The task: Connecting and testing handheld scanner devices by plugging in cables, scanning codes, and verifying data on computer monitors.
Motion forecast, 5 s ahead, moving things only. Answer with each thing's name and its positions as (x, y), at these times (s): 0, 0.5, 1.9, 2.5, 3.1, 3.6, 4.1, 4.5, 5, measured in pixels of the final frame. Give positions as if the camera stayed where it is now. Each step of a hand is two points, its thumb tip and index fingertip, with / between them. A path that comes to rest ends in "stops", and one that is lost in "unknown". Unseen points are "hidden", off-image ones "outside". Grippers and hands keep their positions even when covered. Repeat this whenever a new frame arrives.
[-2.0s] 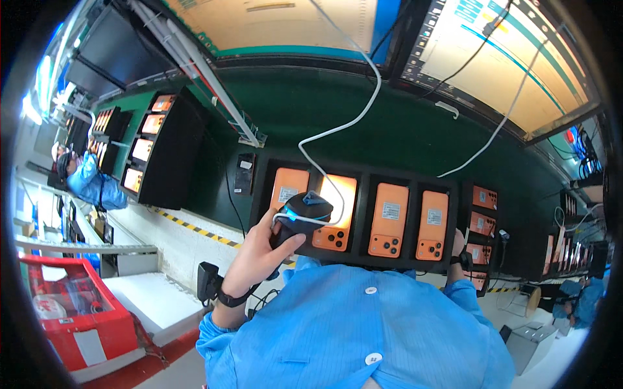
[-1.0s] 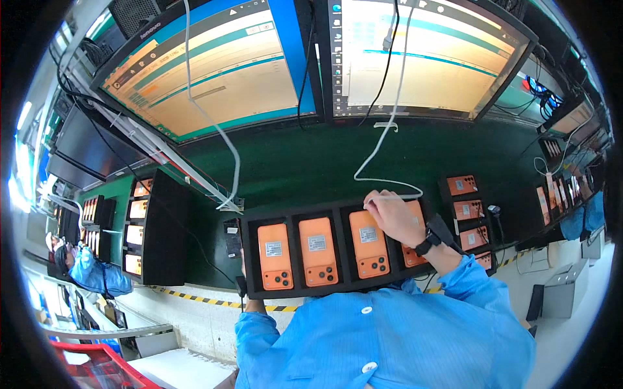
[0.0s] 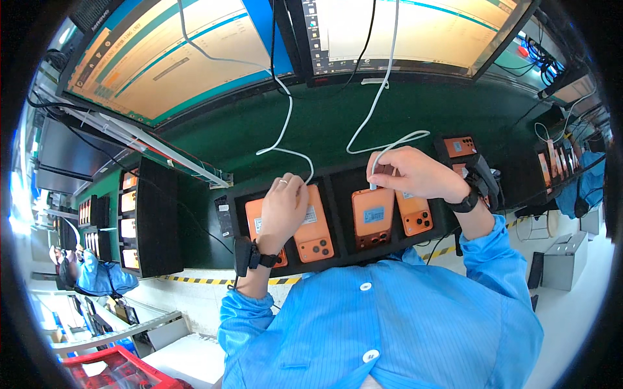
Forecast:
white charging cable: (289, 109) (269, 112) (266, 114) (266, 114) (266, 114) hidden hidden hidden hidden
white charging cable: (375, 105) (357, 98) (372, 105) (372, 105) (372, 105) (372, 105) hidden hidden hidden
orange smartphone: (312, 224) (308, 230) (306, 208) (306, 208) (306, 208) (306, 208) (306, 208) hidden hidden
orange smartphone: (373, 217) (363, 189) (365, 195) (365, 195) (365, 195) (365, 195) (365, 195) hidden hidden
left hand: (304, 187)/(301, 187) (288, 192)/(294, 189) (297, 173)/(278, 149) (368, 244)/(372, 228) (354, 285)/(347, 281) (436, 297)/(432, 293) (460, 270)/(455, 269) (432, 259)/(425, 259) (463, 260)/(455, 260)
right hand: (374, 180)/(375, 177) (361, 155)/(360, 137) (376, 164)/(383, 156) (439, 263)/(444, 259) (404, 345)/(400, 344) (401, 355)/(398, 355) (469, 326)/(466, 326) (486, 288)/(483, 289) (486, 302)/(482, 304)

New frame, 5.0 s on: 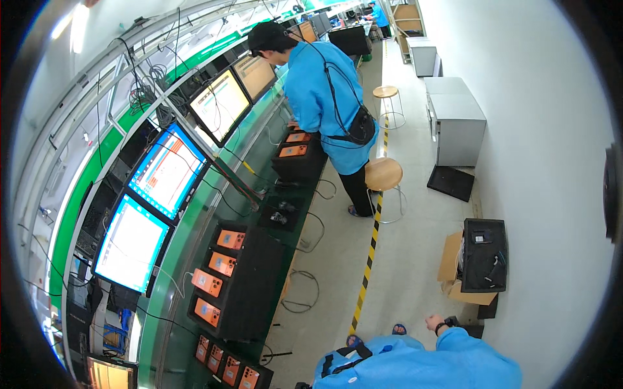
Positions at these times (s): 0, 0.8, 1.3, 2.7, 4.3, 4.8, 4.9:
left hand: (321, 367)/(323, 368) (304, 294)/(309, 293) (213, 295)/(208, 294) (205, 289)/(208, 288) (203, 285)/(207, 283) stops
right hand: (424, 320)/(426, 324) (386, 279)/(387, 280) (273, 220)/(274, 223) (212, 265)/(217, 261) (210, 262)/(213, 259) (209, 261)/(213, 258) (208, 258)/(210, 255)

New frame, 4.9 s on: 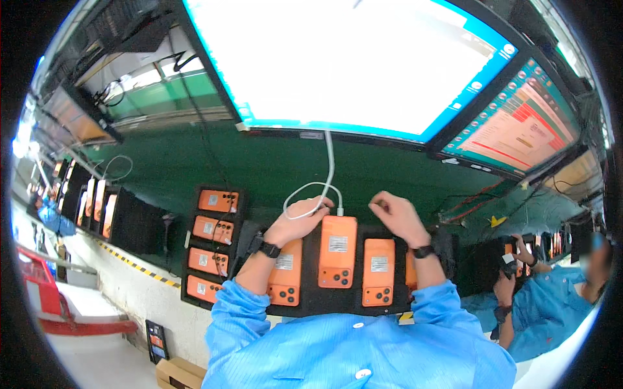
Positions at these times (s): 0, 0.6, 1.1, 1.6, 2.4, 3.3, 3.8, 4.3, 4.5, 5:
black foam tray of orange phones: (357, 269) (357, 269) (357, 269) (357, 269) (357, 269) (357, 269) (357, 269) (357, 269) (358, 272) (352, 209)
orange smartphone: (338, 251) (338, 251) (338, 251) (338, 251) (338, 251) (338, 251) (338, 254) (334, 272) (334, 272) (331, 207)
white charging cable: (331, 160) (331, 160) (331, 160) (331, 160) (331, 160) (338, 161) (336, 167) (333, 176) (277, 173) (240, 152)
black barcode scanner: hidden hidden (455, 272) (409, 281) (405, 281) hidden hidden hidden hidden hidden
left hand: (327, 209)/(329, 206) (339, 205)/(340, 202) (329, 209)/(330, 205) (326, 206)/(329, 203) (324, 204)/(327, 205) (344, 203)/(332, 207) (342, 206)/(333, 210) (331, 221)/(325, 221) (278, 260)/(264, 257) (258, 216)/(247, 214)
right hand: (376, 207)/(381, 204) (434, 268)/(423, 268) (467, 263)/(453, 262) (417, 300)/(401, 294) (410, 299)/(395, 291) (425, 271)/(417, 268) (427, 272)/(420, 269) (435, 278)/(432, 276) (443, 291)/(443, 289) (436, 230)/(441, 231)

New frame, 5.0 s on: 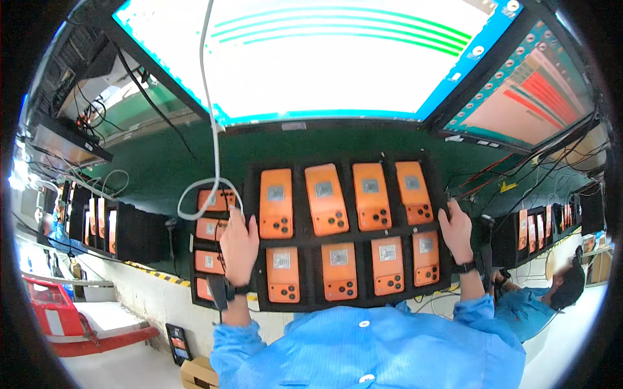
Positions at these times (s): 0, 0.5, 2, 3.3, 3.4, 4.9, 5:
black foam tray of orange phones: (349, 198) (351, 152) (420, 158) stops
orange smartphone: (326, 199) (336, 152) (410, 156) stops
white charging cable: (216, 160) (208, 98) (170, 165) (234, 162) (236, 157) (195, 170) (202, 180)
black barcode scanner with yellow label: hidden hidden (245, 264) (239, 286) (236, 281) (252, 268) (248, 270)
left hand: (252, 217)/(242, 217) (272, 156)/(262, 158) (241, 275)/(236, 260) (245, 291)/(230, 292) (242, 289)/(227, 291) (252, 282)/(241, 264) (250, 285)/(236, 274)
right hand: (443, 210)/(449, 210) (420, 163)/(425, 166) (458, 276)/(453, 280) (422, 260)/(422, 256) (422, 259)/(421, 255) (439, 249)/(448, 238) (440, 249)/(447, 239)

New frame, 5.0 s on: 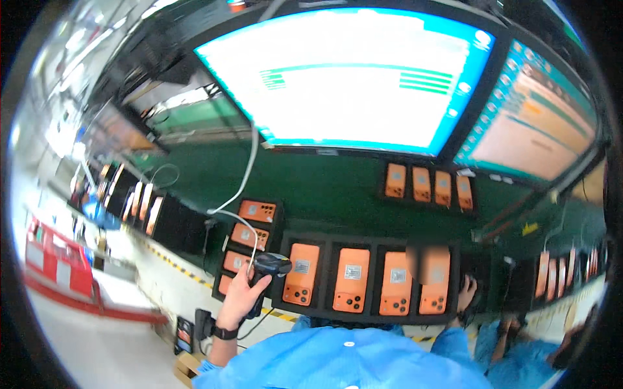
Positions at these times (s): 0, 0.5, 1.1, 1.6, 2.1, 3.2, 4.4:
white charging cable: (245, 177) (240, 167) (238, 173) (243, 189) (240, 190) (208, 182) (277, 201)
black barcode scanner with yellow label: (269, 266) (261, 263) (265, 271) (275, 279) (274, 279) hidden hidden
orange smartphone: (435, 280) (435, 280) (435, 280) (435, 280) (435, 280) (440, 278) (435, 253)
black charging cable: hidden hidden hidden hidden hidden (484, 220) (459, 187)
left hand: (267, 279)/(257, 268) (260, 274)/(251, 266) (264, 283)/(256, 270) (275, 292)/(265, 287) (269, 292)/(261, 285) (245, 240)/(248, 240) (287, 241)/(293, 236)
right hand: (458, 285)/(467, 275) (457, 282)/(464, 275) (457, 285)/(464, 277) (455, 318)/(458, 312) (466, 306)/(466, 306) (459, 238)/(458, 241) (446, 211)/(448, 208)

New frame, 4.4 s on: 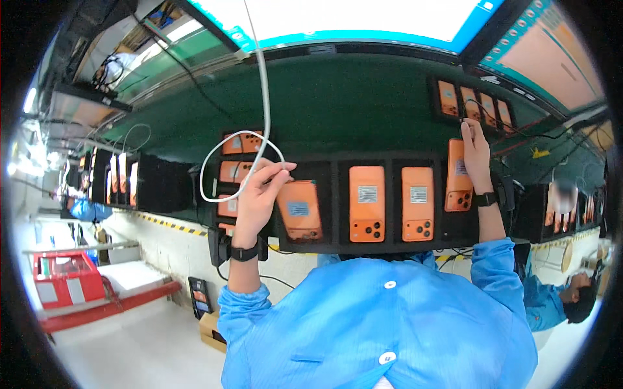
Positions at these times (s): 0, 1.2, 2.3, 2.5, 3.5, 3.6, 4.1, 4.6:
white charging cable: hidden hidden hidden hidden (112, 125) (112, 125) (104, 137) (104, 139)
orange smartphone: hidden hidden (100, 192) (100, 192) (100, 192) (100, 192) (114, 177) (127, 187)
orange smartphone: hidden hidden (109, 190) (109, 190) (109, 190) (109, 190) (122, 186) (140, 187)
white charging cable: (267, 126) (257, 123) (249, 120) stops
orange smartphone: (300, 209) (298, 209) (289, 178) stops
orange smartphone: (458, 175) (456, 172) (441, 192) (441, 192) hidden hidden hidden hidden
left hand: (285, 174)/(292, 167) (292, 182)/(288, 171) (288, 315)/(288, 315) (295, 329)/(292, 328) (170, 284)/(172, 282) (151, 270)/(152, 268) (119, 153)/(119, 152) (124, 158)/(125, 162)
right hand: (461, 128)/(462, 125) (468, 143)/(471, 137) (340, 274)/(340, 268) (309, 286)/(309, 279) (134, 148)/(139, 145) (140, 134)/(146, 133) (134, 153)/(140, 154) (135, 154)/(140, 156)

